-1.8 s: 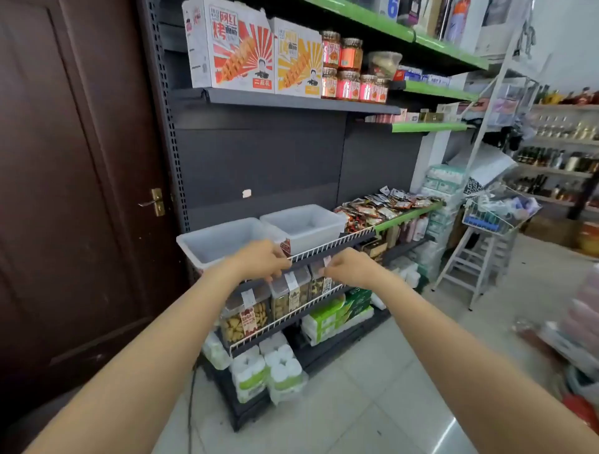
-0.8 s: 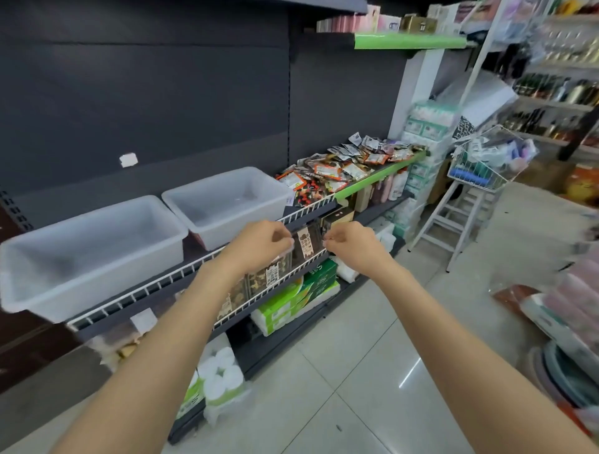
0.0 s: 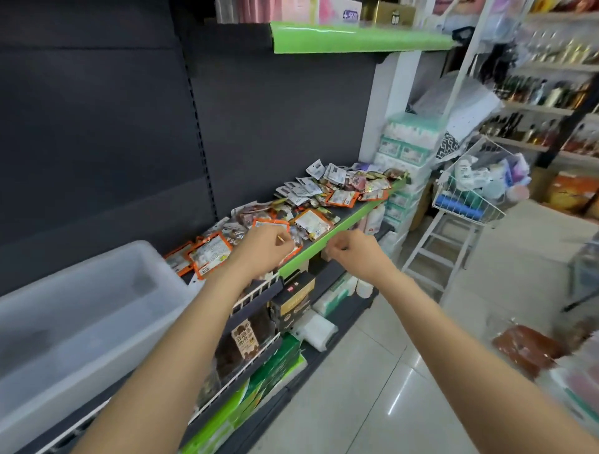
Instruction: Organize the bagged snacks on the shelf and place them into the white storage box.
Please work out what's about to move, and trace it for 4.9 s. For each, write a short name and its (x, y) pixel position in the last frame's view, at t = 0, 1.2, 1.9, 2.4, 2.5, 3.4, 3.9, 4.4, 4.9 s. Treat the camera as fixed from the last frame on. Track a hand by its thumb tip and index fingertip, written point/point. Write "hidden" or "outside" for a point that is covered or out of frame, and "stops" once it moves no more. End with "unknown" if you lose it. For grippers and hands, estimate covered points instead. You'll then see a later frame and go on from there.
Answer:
white-topped citrus candy pouch: hidden hidden (369, 181) (369, 181) (369, 181) (369, 181) (367, 176) (370, 172) (383, 169)
white-topped berry candy pouch: hidden hidden (392, 170) (392, 170) (392, 170) (392, 170) (388, 171) (377, 149) (374, 157)
left hand: (293, 240)/(293, 244) (380, 148)/(380, 151) (376, 150)/(374, 152) (374, 173)/(356, 164) (374, 175)/(355, 168) (374, 172)/(359, 164) (376, 175)/(361, 167) (373, 175)/(363, 167) (382, 174)/(374, 168)
right hand: (329, 246)/(326, 248) (396, 149)/(392, 154) (386, 145)/(381, 148) (377, 172)/(370, 164) (377, 173)/(370, 167) (381, 172)/(374, 164) (387, 176)/(377, 166) (379, 150)/(372, 145) (381, 153)/(373, 151)

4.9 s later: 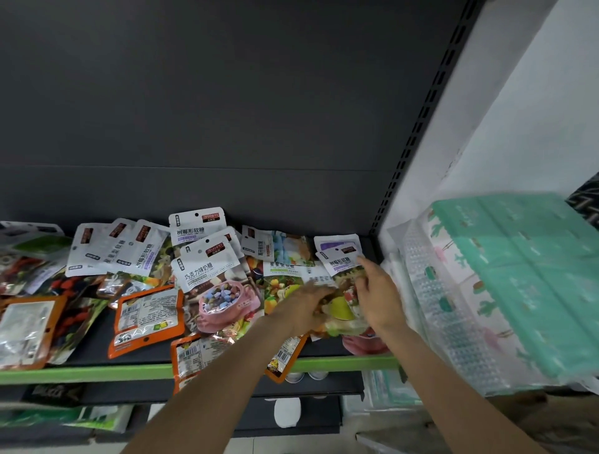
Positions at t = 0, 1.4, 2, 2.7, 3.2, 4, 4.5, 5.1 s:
white-topped citrus candy pouch: (338, 307) (359, 320) stops
white-topped berry candy pouch: (344, 267) (357, 272) (357, 272) (357, 272) hidden hidden hidden hidden
pink-bowl chocolate candy pouch: (216, 284) (229, 282) (243, 304) (255, 295) (317, 281) (347, 271) (381, 287) (381, 287)
second pink-bowl chocolate candy pouch: (230, 240) (230, 240) (254, 266) (321, 269) (309, 248) (309, 248) (309, 248) hidden
berry-and-pancake picture pouch: hidden (203, 251) (203, 251) (203, 251) (203, 251) (203, 251) (211, 249) (297, 258)
left hand: (326, 317)/(334, 287) (250, 302)/(256, 269) (237, 318)/(238, 267) (249, 346)/(270, 279) (329, 311)/(334, 278) (246, 287)/(227, 240) (219, 243)/(213, 232) (280, 244)/(276, 201)
right hand: (361, 272)/(357, 253) (283, 274)/(285, 268) (278, 278)/(279, 269) (321, 286)/(329, 267) (353, 265)/(350, 258) (315, 281)/(319, 258) (279, 297)/(283, 260) (323, 250)/(323, 254)

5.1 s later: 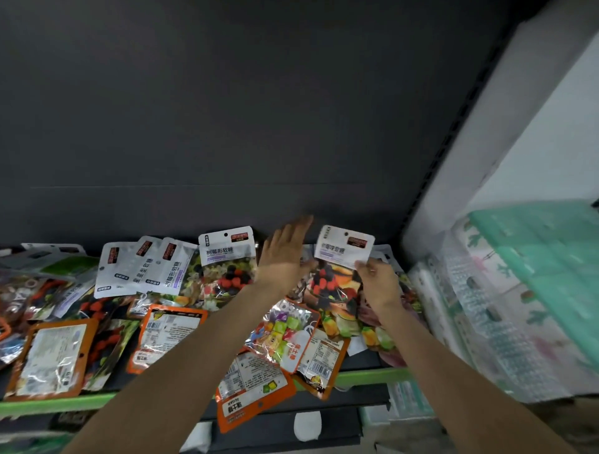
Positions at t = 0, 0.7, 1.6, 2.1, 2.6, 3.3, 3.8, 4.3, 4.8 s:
berry-and-pancake picture pouch: (338, 272) (364, 277) (371, 277) (371, 277) (371, 277) (371, 277) (371, 277) (371, 277) hidden
white-topped raspberry gummy pouch: (229, 267) (229, 267) (235, 266) (336, 279) (341, 277) (341, 277) (341, 277) (341, 277) hidden
raspberry gummy pouch with purple stripe: (177, 268) (177, 268) (177, 268) (177, 268) (177, 268) (177, 268) (213, 273) (293, 262) (385, 270)
citrus pouch with green back label: (142, 260) (142, 260) (142, 260) (142, 260) (142, 260) (142, 260) (156, 261) (227, 250) (335, 264)
left hand: (315, 258)/(309, 215) (302, 315)/(299, 275) (246, 288)/(245, 259) (341, 308)/(343, 272) (229, 279)/(203, 248) (150, 285)/(133, 253) (141, 277)/(142, 252) (244, 254)/(268, 229) (354, 294)/(371, 263)
right hand: (356, 262)/(354, 265) (358, 291)/(350, 264) (325, 290)/(336, 266) (365, 284)/(365, 264) (274, 291)/(275, 257) (188, 289)/(200, 246) (224, 271)/(235, 239) (309, 266)/(311, 242) (398, 282)/(400, 260)

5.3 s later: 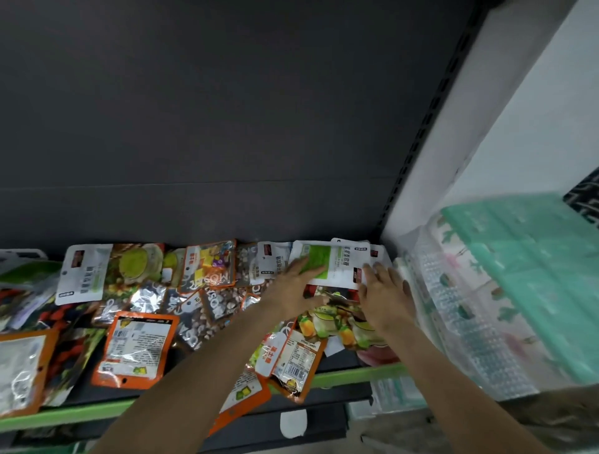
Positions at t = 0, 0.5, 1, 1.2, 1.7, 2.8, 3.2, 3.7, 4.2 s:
citrus pouch with green back label: (328, 263) (354, 259) (353, 249) stops
orange-bordered snack bag: (241, 393) (241, 393) (241, 393) (241, 393) (241, 393) (241, 393) (241, 393) (212, 381) (195, 374)
dark orange-bordered snack bag: (297, 363) (297, 363) (297, 363) (297, 363) (297, 363) (297, 363) (297, 363) (233, 326) (209, 319)
clear bag of multicolored candy: (270, 350) (270, 350) (236, 340) (236, 346) (208, 345) (135, 348) stops
left hand: (326, 298)/(325, 262) (275, 318)/(258, 267) (250, 313)/(245, 272) (279, 332)/(276, 283) (238, 329)/(242, 281) (233, 317)/(228, 277) (245, 298)/(246, 277) (232, 327)/(232, 285) (225, 346)/(223, 300)
right hand: (362, 281)/(368, 258) (312, 283)/(309, 248) (299, 292)/(293, 265) (287, 307)/(286, 270) (286, 316)/(281, 272) (267, 307)/(267, 265) (276, 302)/(276, 268) (287, 303)/(278, 270) (269, 330)/(267, 289)

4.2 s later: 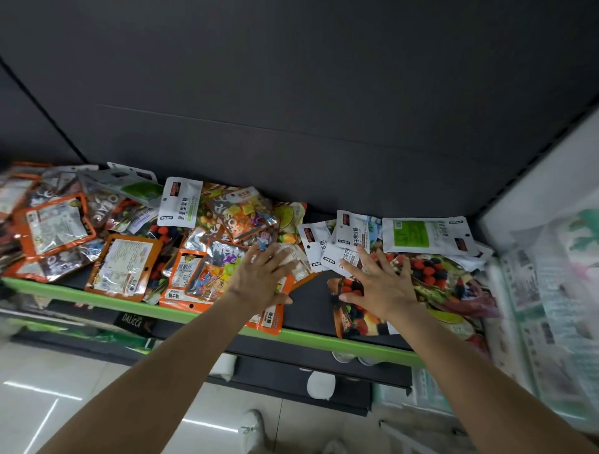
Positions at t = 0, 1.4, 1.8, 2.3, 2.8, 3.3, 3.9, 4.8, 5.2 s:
lime-picture gummy pouch: (197, 205) (197, 205) (197, 205) (197, 205) (203, 204) (229, 195) (328, 237) (309, 222) (309, 222)
white pouch with green label: (129, 186) (129, 186) (129, 186) (129, 186) (129, 186) (129, 186) (129, 186) (122, 187) (92, 192)
lemon-picture candy pouch: (289, 218) (282, 206) (322, 229) (344, 231) stops
orange-bordered snack bag: (266, 311) (252, 293) stops
clear bag of multicolored candy: (220, 273) (226, 286) (228, 277) stops
clear bag of yellow and orange candy: (243, 214) (243, 214) (243, 214) (249, 226) (261, 224) stops
left hand: (296, 295)/(300, 254) (255, 275)/(247, 216) (268, 271)/(258, 218) (224, 249)/(230, 217) (171, 205)/(158, 182) (197, 212)/(226, 202) (256, 279)/(261, 228) (99, 202)/(114, 177) (71, 207)/(85, 198)
right hand: (338, 292)/(342, 254) (304, 217)/(298, 207) (322, 246)/(321, 216) (231, 265)/(255, 223) (187, 260)/(227, 214) (232, 182)/(245, 190) (300, 253)/(303, 228) (191, 224)/(211, 199) (116, 201)/(140, 184)

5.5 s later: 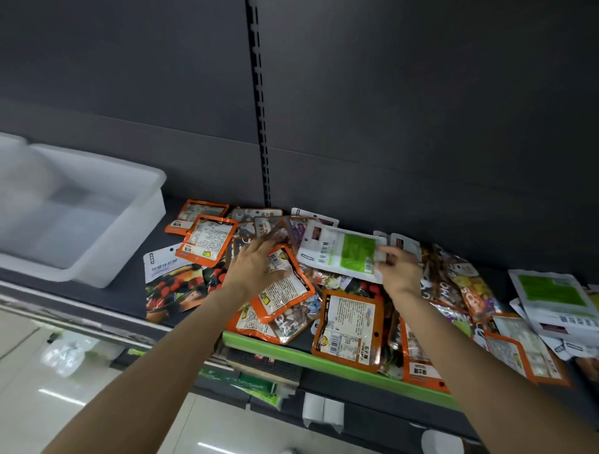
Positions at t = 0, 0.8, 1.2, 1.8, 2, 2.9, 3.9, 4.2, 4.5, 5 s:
white pouch with green label: (343, 251) (525, 291) (546, 298) outside stops
white citrus pouch with green label: (381, 250) (381, 250) (381, 250) (392, 241) (445, 235) (589, 308) outside stops
white pouch with brown label: (406, 245) (406, 245) (406, 245) (406, 245) (406, 245) (406, 245) (394, 255) (411, 231) (465, 253) (538, 306)
left hand: (289, 271)/(273, 237) (453, 290)/(422, 255) (463, 294)/(425, 251) (401, 250)/(391, 248) (424, 225)/(426, 225) (495, 314)/(485, 283) (378, 262)/(372, 246) (406, 230)/(399, 229) (468, 282)/(481, 281) (513, 328)/(491, 287)
right hand: (378, 260)/(378, 246) (580, 314)/(569, 316) (519, 312)/(518, 291) (454, 304)/(456, 271) (464, 289)/(457, 270) outside (450, 299)/(448, 274) (475, 272)/(454, 279) (531, 247)/(484, 255) (571, 323)/(561, 294)

